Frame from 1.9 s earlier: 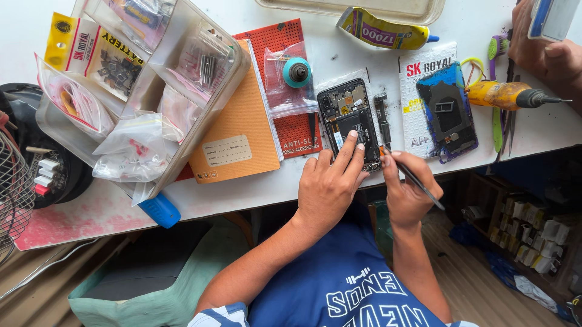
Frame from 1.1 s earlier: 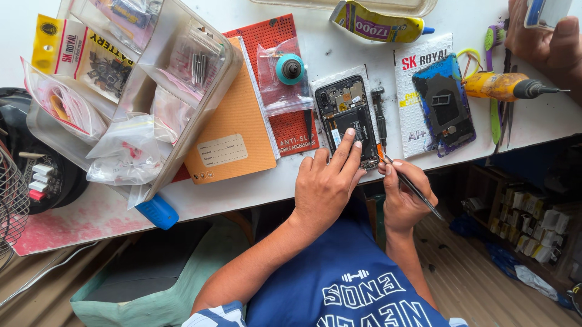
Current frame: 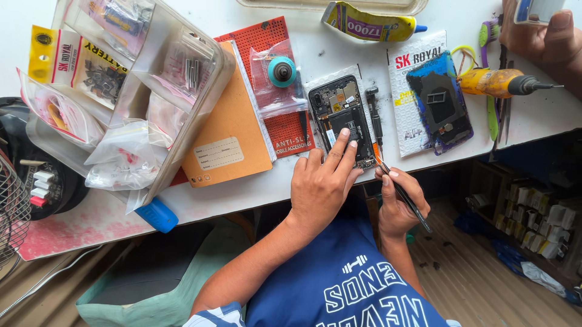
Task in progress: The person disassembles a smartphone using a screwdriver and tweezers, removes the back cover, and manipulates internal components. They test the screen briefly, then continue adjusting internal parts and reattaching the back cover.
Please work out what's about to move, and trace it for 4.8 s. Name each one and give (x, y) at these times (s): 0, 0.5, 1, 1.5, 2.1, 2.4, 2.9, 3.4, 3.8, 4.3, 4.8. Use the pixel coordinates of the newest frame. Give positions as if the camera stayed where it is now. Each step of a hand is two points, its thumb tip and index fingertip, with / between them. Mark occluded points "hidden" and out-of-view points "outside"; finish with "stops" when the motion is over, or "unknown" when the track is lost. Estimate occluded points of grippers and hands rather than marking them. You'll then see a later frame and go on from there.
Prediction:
black metal tweezers: (406, 198) (412, 193) (407, 194) (410, 193) (407, 193) (411, 187) (410, 190) (417, 186) (409, 195) (401, 196) (405, 195)
right hand: (385, 170)/(394, 164) (388, 170)/(397, 163) (385, 166)/(394, 164) (386, 166)/(394, 161) (386, 163)/(394, 158) (392, 163)/(400, 159) (391, 164)/(399, 159) (398, 162)/(408, 158) (389, 169)/(396, 165) (382, 174)/(387, 171) (382, 171)/(387, 166)

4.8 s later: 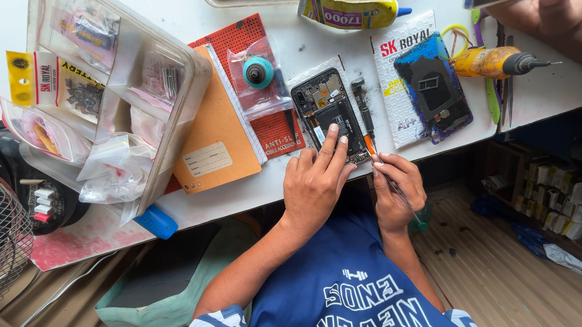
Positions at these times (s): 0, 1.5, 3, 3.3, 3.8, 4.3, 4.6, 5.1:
black metal tweezers: (397, 191) (391, 190) (375, 147) (379, 142) (382, 145) (378, 145) (385, 145) (381, 142)
right hand: (373, 166)/(377, 161) (367, 164)/(372, 159) (350, 123)/(352, 115) (352, 122)/(356, 114) (355, 123)/(359, 116) (353, 122)/(357, 115) (356, 124)/(364, 113) (352, 124)/(360, 118)

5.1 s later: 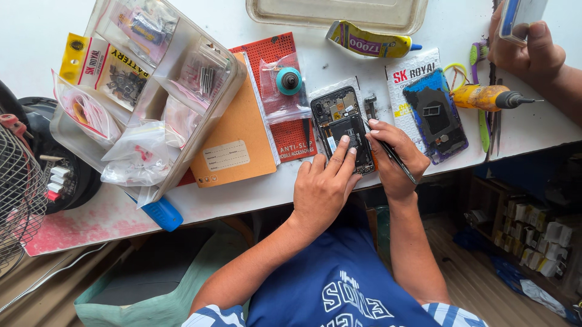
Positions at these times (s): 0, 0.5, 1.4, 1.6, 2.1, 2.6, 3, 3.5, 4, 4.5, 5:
black metal tweezers: (392, 153) (393, 152) (398, 123) (402, 131) (407, 142) (403, 147) (399, 144) (394, 148) (402, 143) (442, 195) (405, 248)
right hand: (367, 135)/(375, 130) (366, 135)/(373, 129) (372, 126)/(370, 115) (374, 128)/(374, 118) (379, 126)/(383, 124) (374, 132)/(379, 126) (370, 132)/(374, 125) (372, 134)/(369, 127) (376, 126)/(379, 122) (409, 186)/(418, 176) (390, 251)/(396, 241)

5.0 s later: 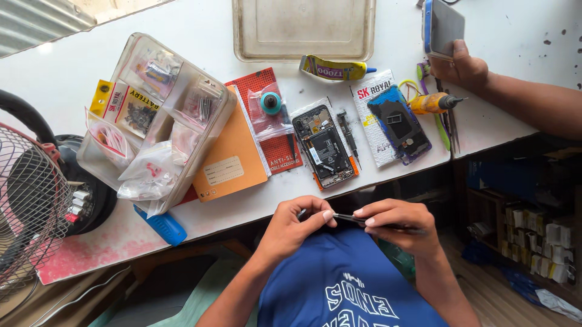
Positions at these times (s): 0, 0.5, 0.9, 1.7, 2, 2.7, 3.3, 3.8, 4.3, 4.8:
black metal tweezers: (375, 224) (383, 257) (400, 251) (372, 253) (394, 236) (362, 139) stops
small black circuit board: hidden (307, 242) (284, 239) (281, 236) (280, 236) (287, 225) (292, 216) (308, 216) (304, 219) (272, 186)
left hand: (330, 213)/(333, 216) (332, 246)/(332, 249) (305, 234)/(302, 246) (320, 237)/(323, 253) (301, 225)/(304, 240) (290, 214)/(298, 209) (283, 199)/(297, 193) (298, 213)/(301, 206) (291, 220)/(289, 215) (276, 202)/(268, 189)
right hand: (366, 232)/(368, 221) (364, 262)/(360, 256) (379, 256)/(380, 244) (352, 259)/(347, 250) (369, 238)/(368, 228) (363, 155)/(370, 137) (359, 163)/(363, 149) (329, 228)/(325, 210) (326, 219)/(320, 206) (338, 209)/(333, 199)

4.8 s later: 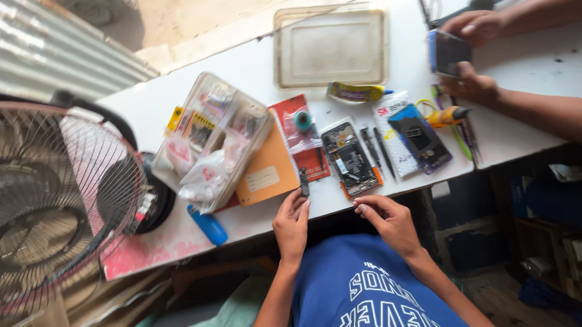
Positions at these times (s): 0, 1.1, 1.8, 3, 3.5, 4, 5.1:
blue-handled screwdriver: (210, 227) (210, 227) (210, 227) hidden hidden (199, 216) (412, 258)
left hand: (307, 202)/(300, 191) outside (504, 254)/(501, 261) (408, 186)/(406, 199) (369, 211)/(369, 228) (212, 236)/(180, 249) (344, 176)/(355, 156)
right hand: (363, 208)/(358, 199) outside outside (547, 237)/(542, 228) (516, 249)/(509, 240) (452, 216)/(443, 207) (400, 259)/(407, 239)

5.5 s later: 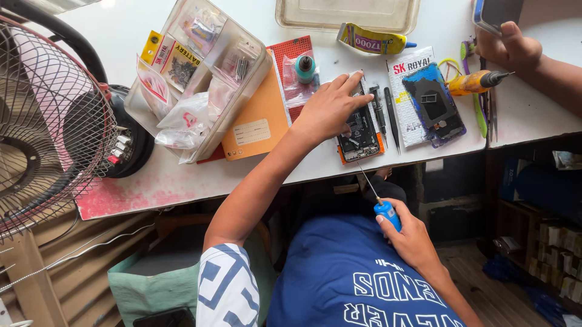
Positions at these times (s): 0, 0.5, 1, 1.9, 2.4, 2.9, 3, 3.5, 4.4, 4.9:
blue-handled screwdriver: (387, 215) (377, 209) (371, 208) (367, 203) (365, 201) (365, 201) (365, 201) (363, 199) (357, 194) (361, 192)
right hand: (379, 218)/(381, 202) (370, 210)/(372, 200) (365, 210)/(366, 199) (360, 206)/(362, 195) (358, 203)/(360, 193) (357, 202)/(360, 192) (357, 202)/(360, 192) (356, 201)/(359, 191) (350, 195)/(353, 185) (353, 192)/(356, 184)

